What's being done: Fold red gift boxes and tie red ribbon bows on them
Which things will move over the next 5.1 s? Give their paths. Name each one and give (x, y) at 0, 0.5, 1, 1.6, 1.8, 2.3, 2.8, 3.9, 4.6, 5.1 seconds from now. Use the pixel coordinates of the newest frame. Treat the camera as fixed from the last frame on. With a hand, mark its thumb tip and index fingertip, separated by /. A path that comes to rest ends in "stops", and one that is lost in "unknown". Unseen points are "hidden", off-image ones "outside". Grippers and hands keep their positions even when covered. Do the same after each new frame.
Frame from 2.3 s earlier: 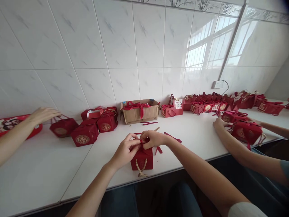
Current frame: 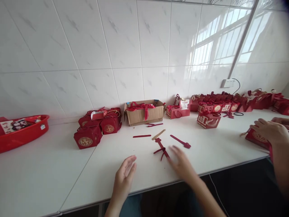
short dark red strip: (160, 152) (160, 152) (160, 152) (160, 152) (160, 152) (160, 152) (160, 152) (152, 131) (147, 127) (145, 131)
left hand: (137, 164)/(136, 157) (147, 172)/(149, 166) (146, 172)/(149, 167) (145, 173)/(148, 169) (145, 173)/(147, 169) (144, 172)/(148, 169) (144, 173)/(148, 169) (134, 129)/(132, 129) (146, 134)/(145, 137) (147, 136)/(147, 137)
right hand: (172, 154)/(171, 144) (159, 169)/(153, 159) (160, 171)/(153, 160) (159, 170)/(156, 159) (159, 170)/(156, 159) (160, 170)/(156, 159) (158, 170)/(156, 158) (151, 132)/(149, 132) (147, 134)/(148, 138) (146, 136)/(146, 139)

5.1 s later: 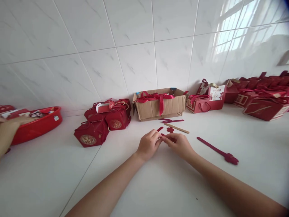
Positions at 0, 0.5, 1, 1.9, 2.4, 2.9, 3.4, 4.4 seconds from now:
short dark red strip: (163, 136) (163, 137) (161, 134) (161, 134) (146, 131) stops
red strap with flower-shaped end: (170, 130) (170, 130) (170, 130) (170, 130) (170, 130) (170, 130) (166, 149) (161, 131)
left hand: (163, 137)/(162, 139) (163, 140)/(164, 141) (160, 137)/(162, 138) (160, 135)/(163, 138) (159, 134)/(161, 132) (162, 140)/(163, 139) (154, 142)/(155, 140) (157, 133)/(158, 129)
right hand: (162, 138)/(161, 141) (164, 138)/(164, 143) (164, 137)/(159, 140) (163, 137)/(161, 138) (168, 132)/(168, 133) (173, 131)/(173, 133) (168, 134)/(169, 136) (166, 134)/(167, 136)

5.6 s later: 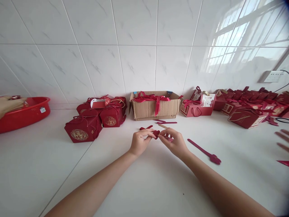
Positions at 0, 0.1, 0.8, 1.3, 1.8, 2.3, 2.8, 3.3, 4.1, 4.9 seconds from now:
red strap with flower-shaped end: (158, 134) (158, 134) (162, 133) (162, 136) (161, 136) (160, 137) (160, 137) (159, 137) (158, 138) (157, 142)
left hand: (154, 134)/(156, 139) (154, 135)/(157, 139) (155, 136)/(156, 127) (157, 135)/(157, 136) (157, 138)/(159, 138) (157, 135)/(159, 134) (158, 136)/(159, 134) (158, 137)/(159, 134) (157, 136)/(157, 136) (158, 141)/(160, 142)
right hand: (160, 136)/(160, 138) (160, 136)/(160, 138) (160, 135)/(163, 131) (160, 135)/(161, 137) (161, 135)/(161, 138) (161, 136)/(162, 141) (161, 136)/(162, 141) (161, 136)/(163, 141) (160, 137)/(161, 141) (158, 141)/(156, 143)

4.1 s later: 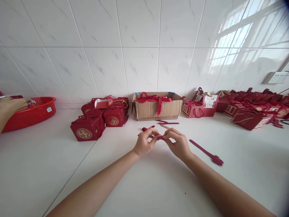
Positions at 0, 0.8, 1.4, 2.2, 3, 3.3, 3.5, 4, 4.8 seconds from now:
red strap with flower-shaped end: (160, 137) (160, 142) (160, 141) (160, 145) (170, 145) (170, 145) (170, 143) (160, 135) (163, 152)
left hand: (160, 136)/(159, 136) (161, 140)/(162, 142) (162, 135)/(160, 139) (158, 132)/(157, 136) (159, 140)/(160, 139) (161, 145)/(162, 139) (161, 145)/(162, 140) (158, 136)/(157, 133) (159, 134)/(159, 134)
right hand: (163, 137)/(164, 141) (161, 141)/(159, 143) (161, 139)/(159, 142) (160, 138)/(160, 140) (233, 122)/(231, 125) (226, 118)/(224, 123) (192, 114)/(192, 119) (162, 135)/(158, 132) (159, 138)/(159, 137)

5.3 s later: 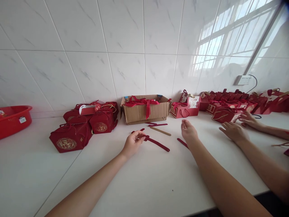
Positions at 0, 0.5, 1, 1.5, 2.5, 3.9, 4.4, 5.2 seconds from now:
red gift box with gold emblem and red cord handle: (70, 137) (70, 137) (70, 137) (70, 137) (62, 130) (140, 143) (136, 143) (136, 143)
red strap with flower-shaped end: (156, 143) (157, 143) (149, 138) (152, 136) (159, 129) (161, 131) stops
left hand: (146, 137)/(145, 136) (146, 138)/(145, 136) (145, 136)/(145, 135) (123, 127)/(119, 120) (82, 127)/(45, 125) (128, 135)/(131, 131) (125, 132)/(125, 138) (124, 142)/(121, 137)
right hand: (185, 117)/(184, 119) (174, 121)/(174, 122) (150, 140)/(148, 141) (154, 138)/(153, 142) (159, 135)/(156, 130) (151, 135)/(144, 130) (150, 136)/(146, 140) (149, 137)/(148, 142)

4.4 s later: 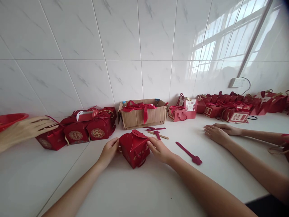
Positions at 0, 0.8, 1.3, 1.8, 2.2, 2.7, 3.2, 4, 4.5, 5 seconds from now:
red gift box with gold emblem and red cord handle: (135, 149) (134, 149) (135, 148) (136, 151) (133, 158) (128, 172) (131, 182) (133, 148) (137, 151) (138, 153)
left hand: (123, 138)/(123, 144) (122, 148)/(119, 143) (122, 147)/(119, 142) (125, 140)/(125, 135) (130, 144)/(134, 139) (127, 150)/(137, 147) (130, 160)/(138, 159) (124, 138)/(128, 138) (125, 142)/(132, 138) (125, 143)/(133, 140)
right hand: (148, 141)/(144, 145) (147, 142)/(146, 148) (182, 123)/(188, 120) (147, 139)/(147, 146) (145, 150)/(146, 154) (168, 134)/(164, 130) (156, 138)/(155, 140) (141, 152)/(138, 147) (146, 145)/(145, 150) (146, 122)/(145, 124)

